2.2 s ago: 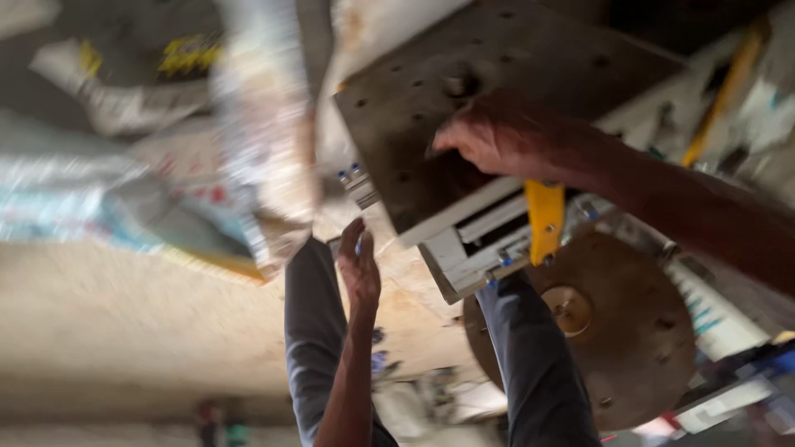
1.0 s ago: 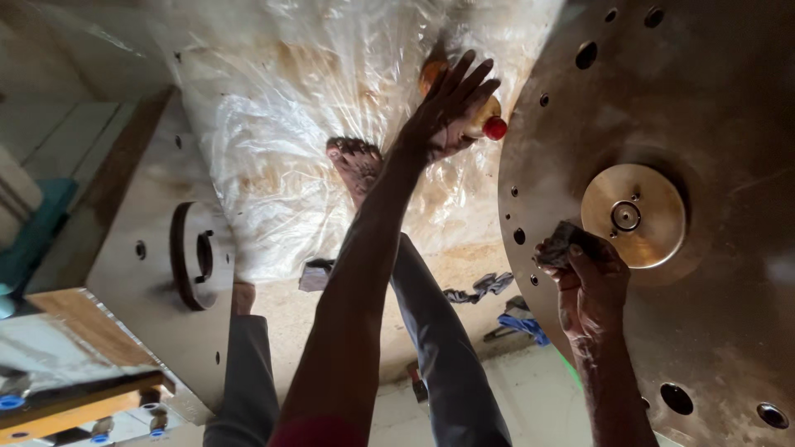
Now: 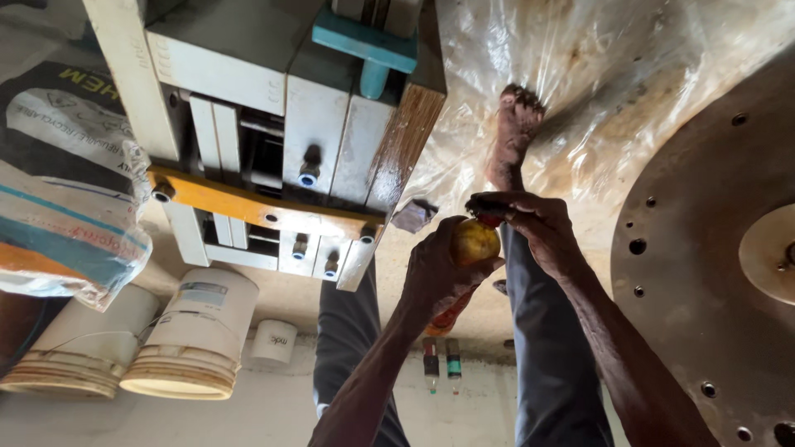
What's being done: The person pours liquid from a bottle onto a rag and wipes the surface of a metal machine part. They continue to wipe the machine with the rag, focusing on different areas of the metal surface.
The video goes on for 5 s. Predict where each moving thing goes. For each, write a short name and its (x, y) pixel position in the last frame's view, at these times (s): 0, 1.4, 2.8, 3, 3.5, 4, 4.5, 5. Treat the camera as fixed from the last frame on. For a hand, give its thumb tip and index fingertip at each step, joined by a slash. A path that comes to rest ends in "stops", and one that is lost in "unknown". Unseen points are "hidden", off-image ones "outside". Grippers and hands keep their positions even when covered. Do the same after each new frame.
plastic bottle of amber liquid with red cap: (465, 258) (458, 165) hidden hidden hidden hidden hidden hidden
small dark square scrubbing pad: (489, 207) (527, 109) outside outside (116, 44) outside outside hidden
left hand: (503, 264)/(469, 221) (475, 178)/(449, 143) (292, 245)/(300, 228) (334, 234)/(347, 217) (329, 199)/(347, 181) (320, 189)/(338, 167) (378, 178)/(391, 172) (431, 188)/(407, 177)
right hand: (504, 211)/(487, 199) (556, 117)/(538, 89) outside outside (118, 62)/(98, 16) (214, 92)/(196, 54) outside outside

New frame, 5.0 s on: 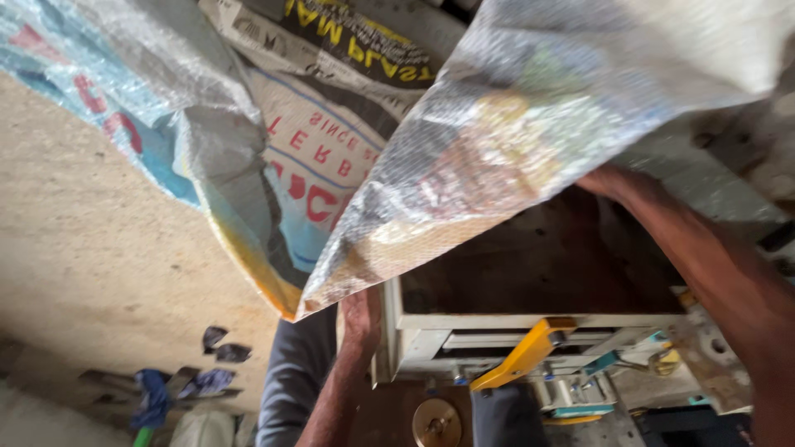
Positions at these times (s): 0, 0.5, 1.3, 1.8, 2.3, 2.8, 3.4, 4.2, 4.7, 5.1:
left hand: (373, 296)/(370, 274) (386, 285)/(385, 274) (370, 257)/(380, 241) (373, 254)/(385, 243) (381, 264)/(374, 262) (377, 260)/(381, 259) (379, 263)/(376, 255) (399, 306)/(391, 286) (384, 261)/(383, 241) (382, 253)/(388, 240)
right hand: (540, 153)/(535, 149) (573, 224)/(568, 204) (511, 209)/(512, 188) (529, 163)/(528, 152) (551, 198)/(534, 187) (550, 167)/(551, 167) (574, 217)/(567, 209) (550, 169)/(553, 168) (518, 185)/(523, 178) (492, 231)/(494, 219)

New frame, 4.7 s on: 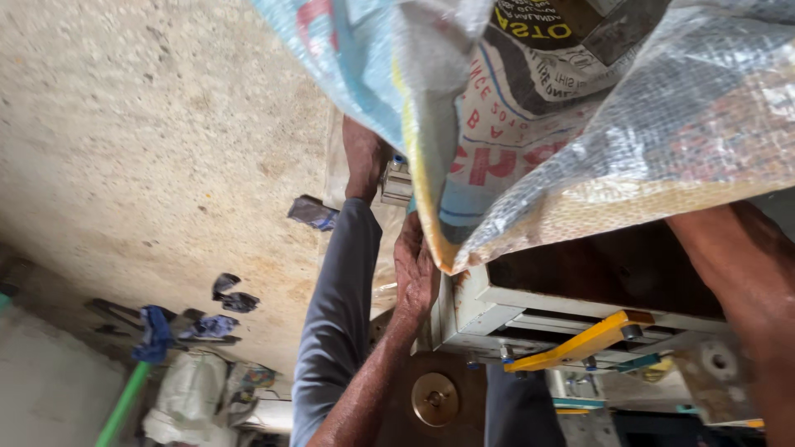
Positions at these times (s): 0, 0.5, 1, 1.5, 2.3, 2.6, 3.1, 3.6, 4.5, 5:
small dark square scrubbing pad: hidden hidden hidden hidden (608, 184) (581, 133) (584, 229) (601, 283) (410, 323) (443, 291)
dark blue-grey cloth rag: (313, 214) (313, 214) (313, 214) (313, 214) (313, 214) (313, 214) (313, 214) (313, 214) (302, 204) (297, 199)
left hand: (435, 231)/(432, 211) (436, 222)/(438, 210) (437, 225)/(439, 212) (430, 223)/(433, 213) (418, 223)/(418, 212) (413, 223)/(414, 214) (421, 224)/(421, 212) (400, 239)/(398, 228) (281, 220)/(281, 203) (287, 204)/(300, 185)
right hand: (582, 173)/(584, 167) (552, 216)/(551, 205) (580, 294)/(546, 250) (567, 252)/(562, 235) (632, 206)/(614, 186) (575, 144)/(558, 142) (617, 265)/(581, 238) (603, 307)/(599, 285) (391, 304)/(392, 303) (339, 331)/(341, 317)

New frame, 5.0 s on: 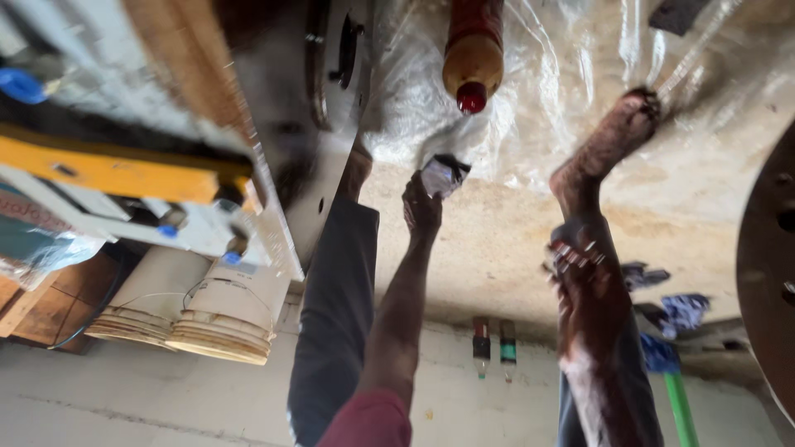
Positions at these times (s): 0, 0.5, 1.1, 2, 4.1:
dark blue-grey cloth rag: (443, 175) (454, 217) (511, 215) (345, 40) (435, 159)
left hand: (441, 187)/(425, 168) (447, 210)/(439, 211) (375, 311)/(367, 282) (394, 261)/(392, 241) unknown
right hand: (568, 257)/(579, 233) (525, 245)/(538, 219) (534, 228)/(547, 212) (360, 85)/outside (398, 260)/(384, 233)

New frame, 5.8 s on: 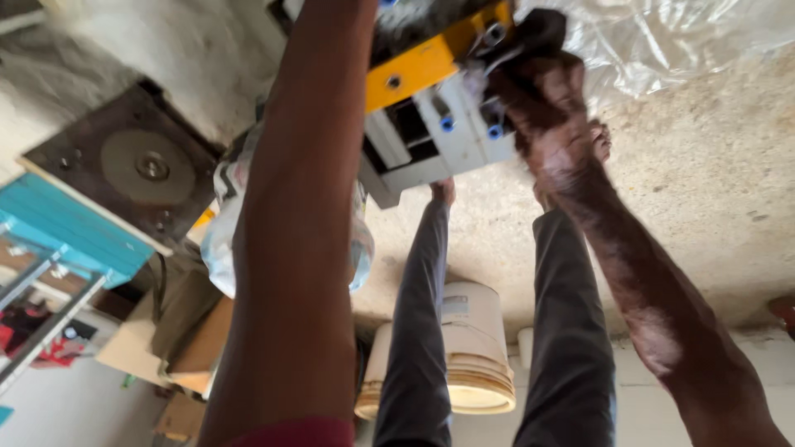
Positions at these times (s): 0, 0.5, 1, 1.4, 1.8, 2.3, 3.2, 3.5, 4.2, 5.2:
dark blue-grey cloth rag: (528, 43) (549, 87) (530, 105) (506, 81) outside outside outside outside outside outside
right hand: (493, 110)/(485, 89) (511, 140)/(508, 128) (521, 141)/(529, 129) (503, 122)/(504, 112) (452, 24)/outside outside outside outside outside (448, 38)/(434, 25)

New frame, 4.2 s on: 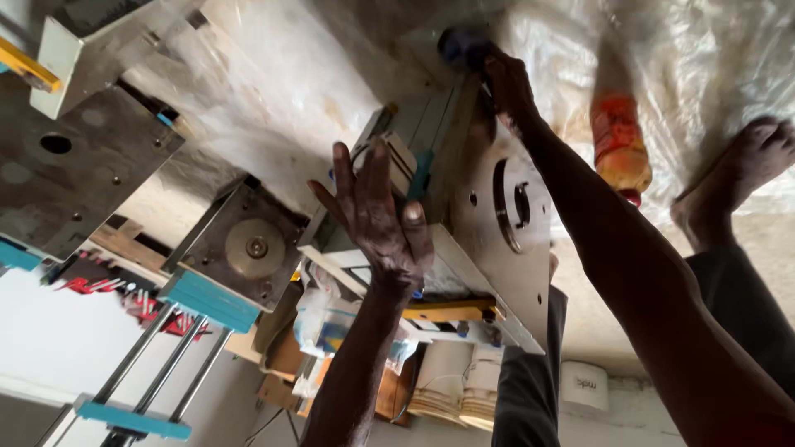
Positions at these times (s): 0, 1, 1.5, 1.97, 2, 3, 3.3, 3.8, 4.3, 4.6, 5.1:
dark blue-grey cloth rag: (463, 48) (483, 197) (428, 94) (466, 38) (472, 33) (463, 168) (457, 174) (500, 127) (520, 156) (493, 100) (530, 170)
left hand: (409, 204)/(380, 150) (404, 194)/(375, 132) (394, 190)/(370, 131) (388, 198)/(365, 141) (387, 201)/(364, 144) (386, 184)/(358, 131) (387, 181)/(358, 126) (379, 184)/(355, 130) (375, 187)/(343, 134) (371, 193)/(336, 138) (371, 188)/(340, 131)
right hand: (485, 84)/(481, 95) (480, 233)/(471, 218) (477, 205)/(470, 172) (470, 95)/(470, 60) (470, 80)/(472, 46) (460, 201)/(470, 152) (461, 226)/(469, 178) (505, 172)/(507, 144) (517, 181)/(514, 158) (504, 156)/(494, 161) (522, 201)/(513, 192)

